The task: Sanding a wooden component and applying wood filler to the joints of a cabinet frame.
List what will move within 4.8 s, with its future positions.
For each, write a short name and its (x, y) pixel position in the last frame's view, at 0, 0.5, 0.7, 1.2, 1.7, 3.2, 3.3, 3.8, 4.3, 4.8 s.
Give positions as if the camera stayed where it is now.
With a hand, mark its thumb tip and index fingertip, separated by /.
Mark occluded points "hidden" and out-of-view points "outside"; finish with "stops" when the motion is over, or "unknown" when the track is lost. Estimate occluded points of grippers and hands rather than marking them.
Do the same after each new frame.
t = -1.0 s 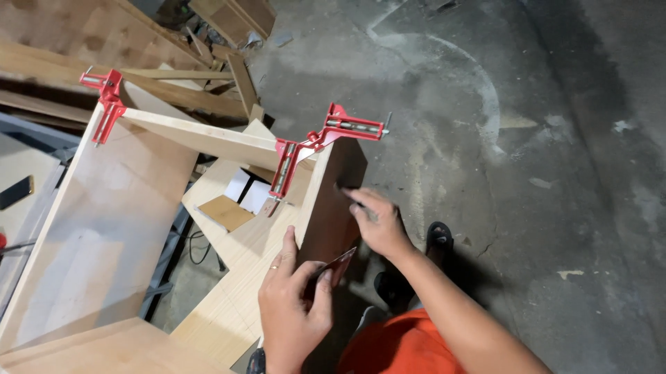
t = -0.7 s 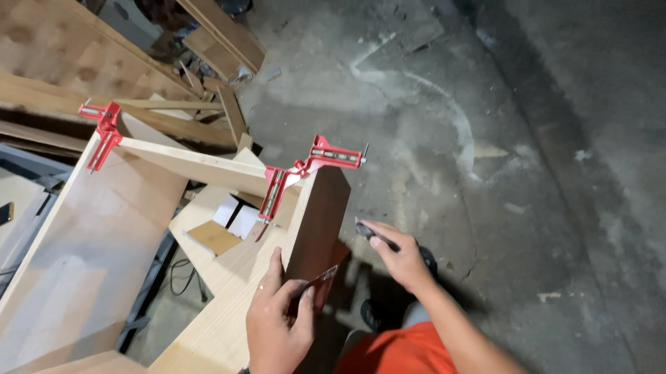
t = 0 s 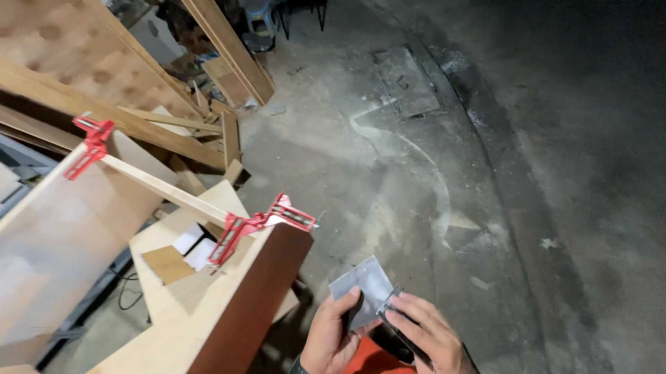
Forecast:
square metal putty scraper: (362, 290) (421, 226) (422, 192) (382, 144) (361, 110) (210, 71) (206, 71) (171, 93) (153, 117) (142, 118)
narrow dark metal putty scraper: (396, 319) (458, 226) (451, 178) (402, 144) (359, 97) (207, 69) (204, 71) (182, 83) (132, 119) (89, 130)
left hand: (357, 287)/(364, 280) (415, 223)/(413, 218) (417, 189)/(418, 188) (376, 140)/(378, 141) (354, 105)/(354, 106) (205, 75)/(206, 72) (202, 75)/(202, 71) (168, 98)/(167, 94) (149, 117)/(159, 117) (140, 114)/(146, 121)
right hand: (404, 335)/(388, 312) (471, 231)/(448, 213) (468, 191)/(447, 178) (401, 150)/(392, 140) (352, 92)/(352, 93) (204, 68)/(199, 69) (201, 71)/(196, 72) (179, 84)/(174, 86) (134, 118)/(126, 117) (90, 126)/(86, 137)

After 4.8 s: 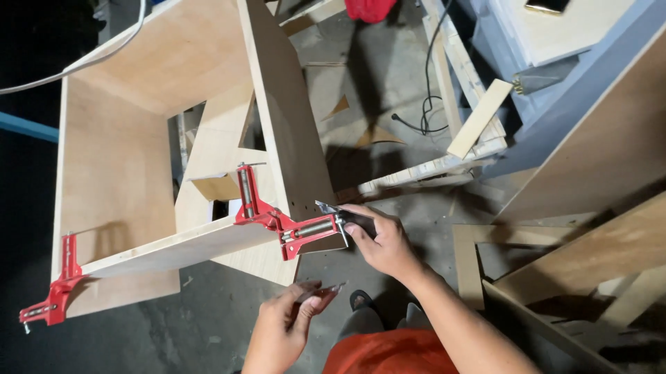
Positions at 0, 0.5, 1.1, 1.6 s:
square metal putty scraper: (321, 293) (362, 288) (372, 294) (372, 292)
narrow dark metal putty scraper: (348, 218) (431, 276) (421, 287) (421, 289)
left hand: (315, 298)/(321, 291) (354, 274)/(355, 290) (366, 276)/(368, 291) (366, 274)/(360, 294)
right hand: (351, 225)/(341, 208) (435, 275)/(436, 271) (421, 287)/(425, 285) (421, 286)/(432, 287)

